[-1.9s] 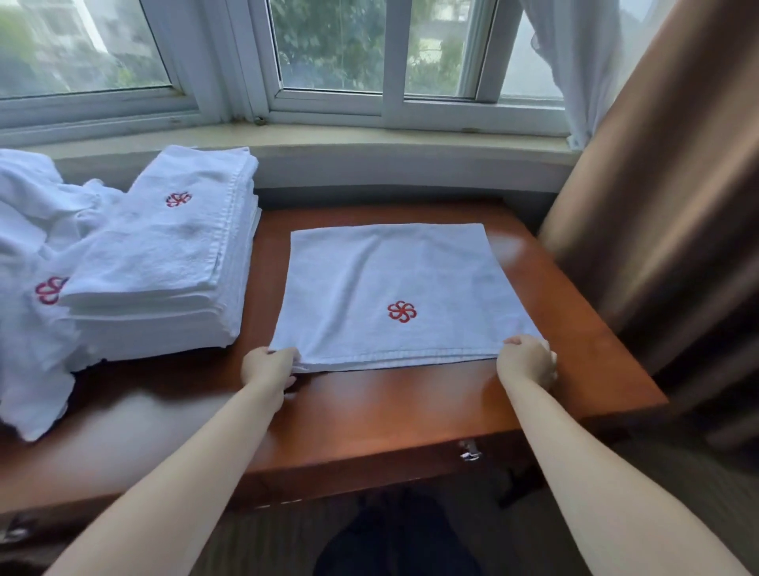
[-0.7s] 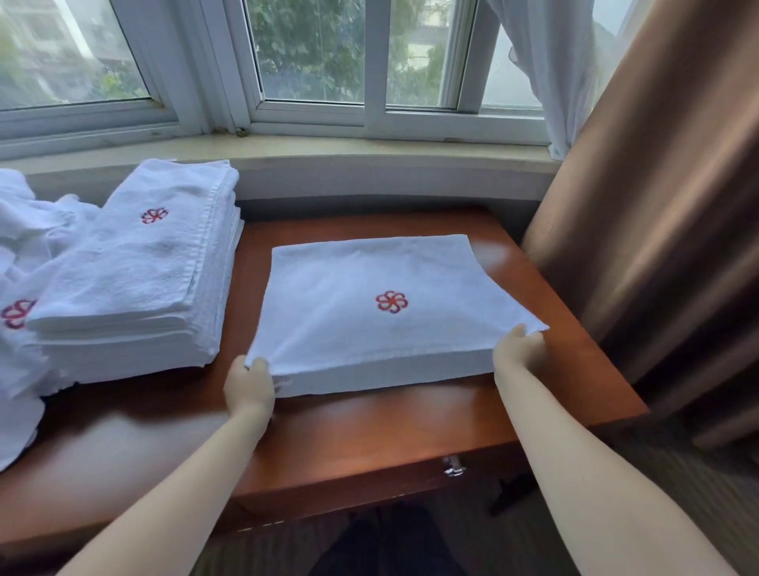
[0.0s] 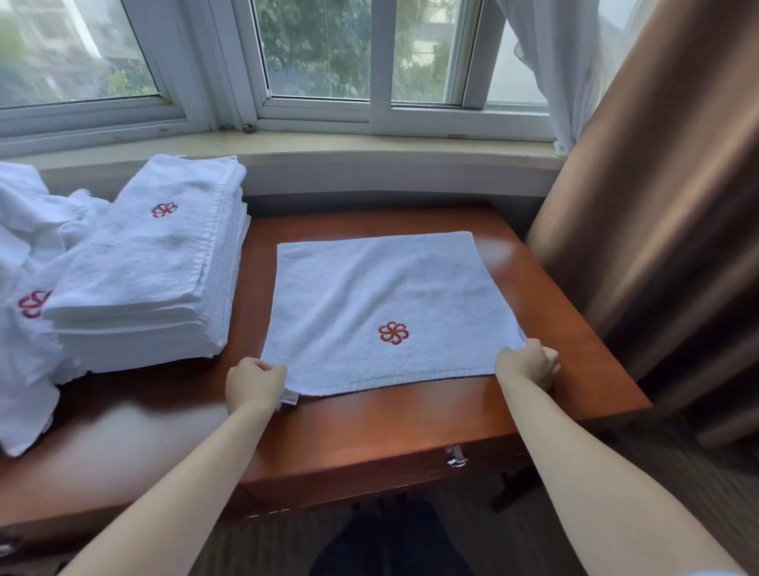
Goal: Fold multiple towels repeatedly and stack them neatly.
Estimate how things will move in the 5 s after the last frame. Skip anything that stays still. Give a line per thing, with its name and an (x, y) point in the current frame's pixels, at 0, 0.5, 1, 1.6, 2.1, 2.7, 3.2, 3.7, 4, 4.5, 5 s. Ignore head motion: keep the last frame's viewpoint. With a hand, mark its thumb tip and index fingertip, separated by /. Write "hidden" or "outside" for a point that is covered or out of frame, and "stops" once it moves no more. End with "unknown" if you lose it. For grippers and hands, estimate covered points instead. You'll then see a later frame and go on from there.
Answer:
white towel with red flower: (387, 309) (387, 310) (387, 308) (387, 308) (386, 308) (386, 310) (388, 354) (389, 357) (388, 356) (389, 344) (391, 346)
left hand: (274, 370)/(273, 374) (288, 366)/(264, 359) (274, 329)/(279, 327) (266, 372)/(260, 384) (263, 374)/(261, 395) (285, 375)/(275, 373) (295, 374)/(265, 377) (277, 329)/(269, 336) (269, 331)/(259, 334) (232, 284)/(229, 281) (259, 282)/(234, 276)
right hand: (513, 354)/(524, 345) (509, 348)/(518, 343) (511, 332)/(516, 330) (520, 350)/(516, 357) (521, 351)/(520, 362) (519, 339)/(516, 346) (535, 381)/(548, 371) (501, 325)/(514, 329) (495, 314)/(500, 316) (566, 292)/(576, 283) (504, 291)/(525, 283)

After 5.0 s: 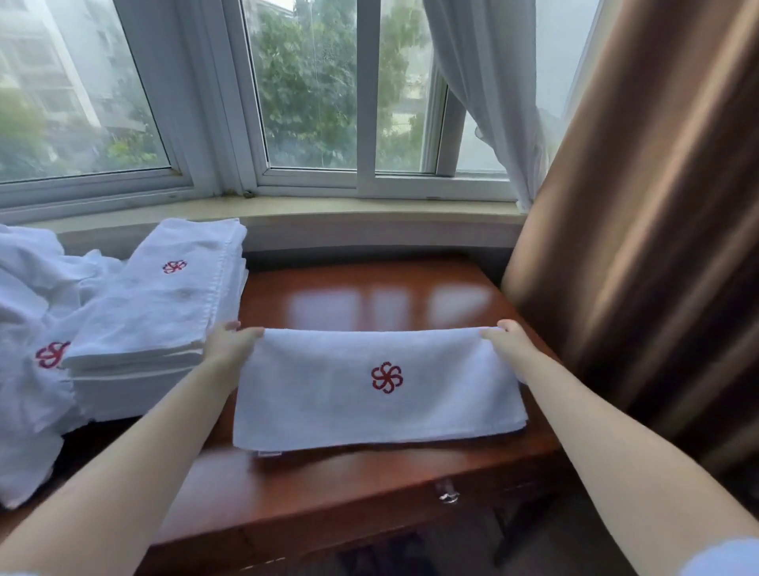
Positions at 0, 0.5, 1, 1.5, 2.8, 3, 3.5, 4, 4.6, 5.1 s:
white towel with red flower: (382, 385) (377, 377) (367, 398) (280, 360) (159, 264) (132, 241) (133, 256) (113, 242) (125, 272) (152, 272)
left hand: (261, 329)/(237, 324) (283, 400)/(262, 399) (296, 362)/(291, 358) (202, 287)/(210, 294) (27, 233)/(67, 257) (96, 270)/(103, 277) (102, 312)/(120, 292) (95, 286)/(101, 277) (114, 292)/(115, 301) (143, 235)/(148, 227)
right hand: (481, 331)/(498, 323) (476, 369)/(503, 380) (465, 344)/(468, 349) (345, 259)/(346, 263) (210, 227)/(246, 222) (225, 219)/(231, 205) (219, 237)/(237, 228) (174, 252)/(203, 243) (196, 267)/(221, 259) (218, 227)/(223, 217)

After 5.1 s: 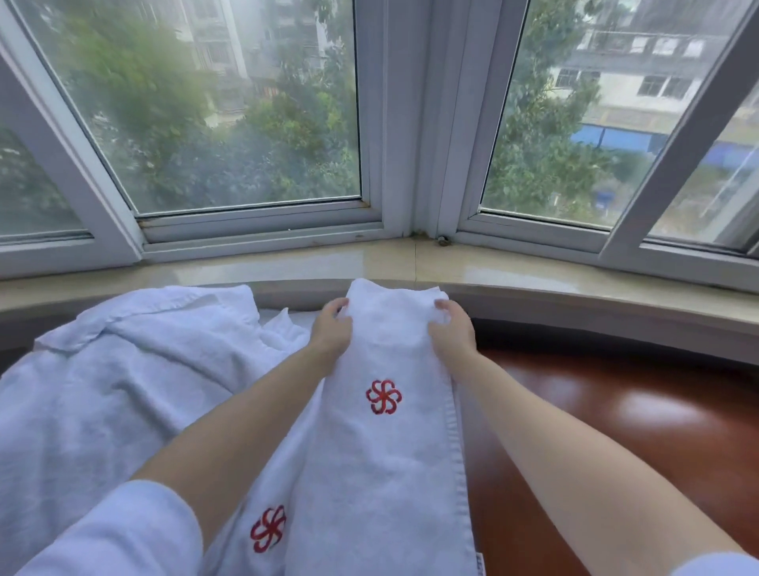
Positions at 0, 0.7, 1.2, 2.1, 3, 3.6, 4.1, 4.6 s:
white towel with red flower: (384, 428) (387, 425) (383, 443) (387, 432) stops
white towel with blue flower: (119, 398) (119, 398) (119, 398) (159, 449) (112, 500) (216, 565) outside (608, 529)
left hand: (349, 321)/(350, 302) (351, 381)/(351, 358) (336, 516)/(336, 469) (44, 459)/(27, 440) outside outside outside outside
right hand: (435, 320)/(437, 299) (430, 385)/(444, 362) (424, 514)/(458, 467) (194, 514)/(208, 475) (126, 517)/(156, 403) (158, 497)/(114, 523) outside (757, 548)/outside

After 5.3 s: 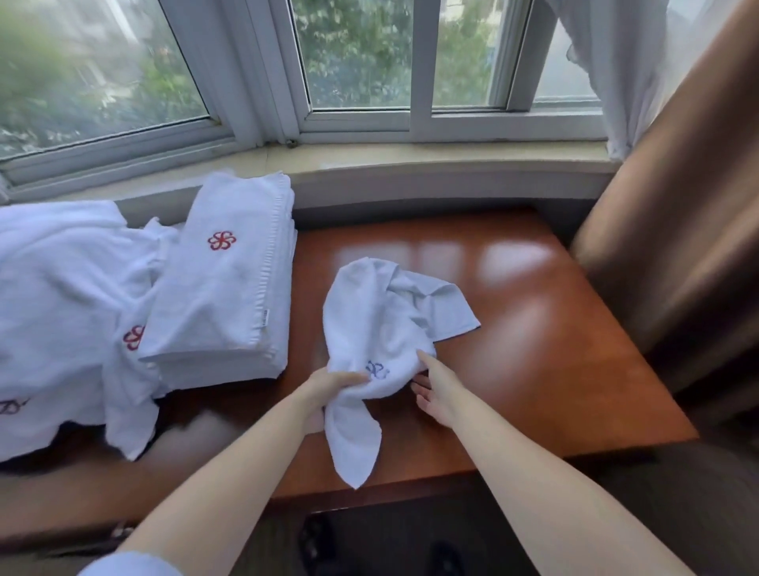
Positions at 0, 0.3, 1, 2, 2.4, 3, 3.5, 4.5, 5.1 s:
white towel with blue flower: (379, 335) (383, 345) (394, 376) (395, 347) (391, 344) (390, 358) (395, 380) (433, 329) (422, 394)
left hand: (374, 376)/(365, 379) (375, 393)/(380, 393) (381, 408)/(372, 408) (333, 392)/(325, 386) (327, 382)/(323, 384) (317, 418)/(306, 384) (307, 446)/(307, 405) (331, 288)/(326, 212) (322, 366)/(318, 376)
right hand: (413, 353)/(408, 363) (415, 355)/(406, 360) (440, 392)/(444, 386) (433, 358)/(436, 347) (409, 378)/(400, 379) (414, 437)/(405, 429) (414, 469)/(401, 443) (531, 274)/(517, 253) (529, 365)/(527, 370)

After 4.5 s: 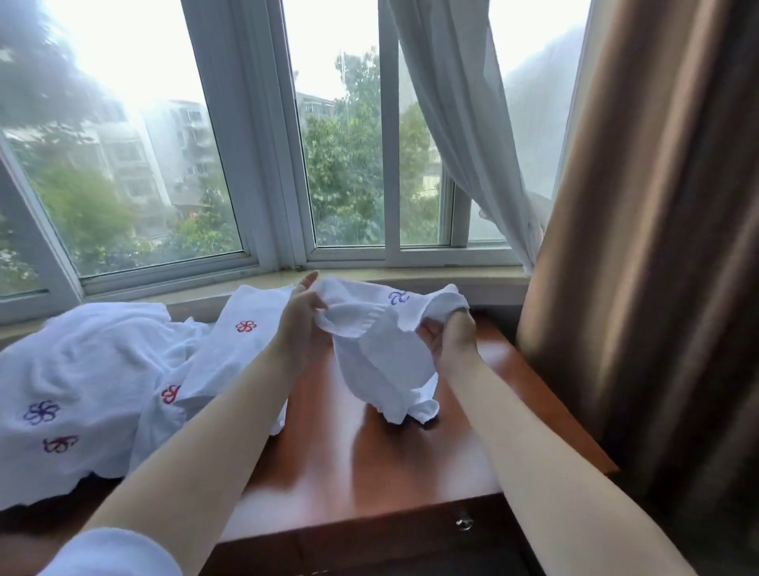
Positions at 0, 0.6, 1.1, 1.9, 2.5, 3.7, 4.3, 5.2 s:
white towel with blue flower: (385, 342) (389, 422) (393, 429) (365, 319) (368, 413) (381, 445) (385, 455) (380, 397)
left hand: (328, 310)/(327, 275) (315, 404)/(311, 418) (339, 437)/(346, 445) (312, 331)/(313, 338) (315, 445)/(313, 454) (299, 501)/(307, 496) (288, 488)/(291, 497) (298, 345)/(299, 350)
right hand: (437, 309)/(426, 297) (464, 394)/(462, 397) (417, 419)/(435, 424) (437, 302)/(433, 297) (432, 468)/(440, 464) (478, 450)/(477, 449) (491, 459)/(491, 463) (458, 335)/(456, 346)

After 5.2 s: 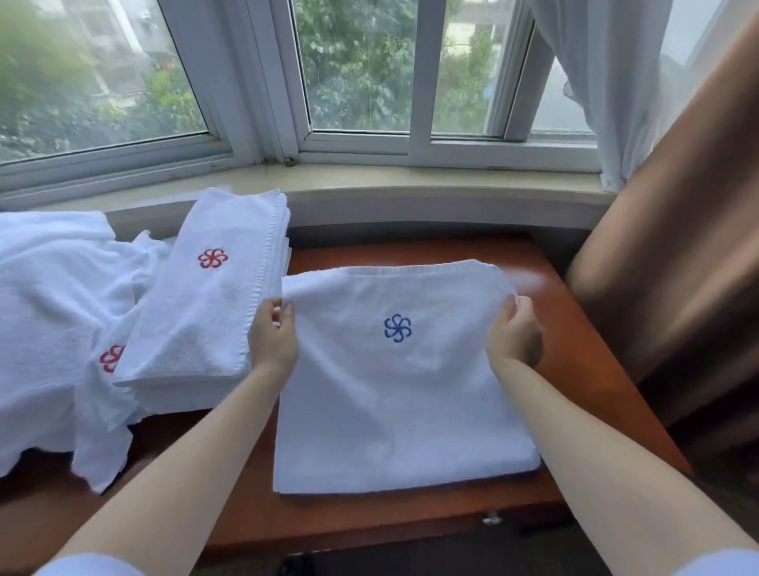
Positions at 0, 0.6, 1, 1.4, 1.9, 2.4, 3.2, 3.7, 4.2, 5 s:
white towel with blue flower: (400, 380) (396, 389) (396, 391) (395, 389) (402, 420) (399, 432) (399, 435) (395, 431) (394, 429) (414, 293)
left hand: (285, 301)/(288, 307) (299, 334)/(300, 342) (306, 371)/(289, 379) (300, 422)/(299, 434) (278, 484)/(281, 490) (297, 479)/(271, 479) (314, 372)/(301, 379) (305, 369)/(287, 358) (337, 341)/(317, 348) (272, 261)/(244, 273)
right hand: (516, 297)/(508, 308) (482, 331)/(482, 326) (477, 344)/(488, 342) (495, 393)/(506, 393) (534, 443)/(529, 454) (523, 472)/(543, 462) (475, 357)/(493, 350) (468, 345)/(478, 341) (447, 323)/(458, 322) (587, 252)/(578, 239)

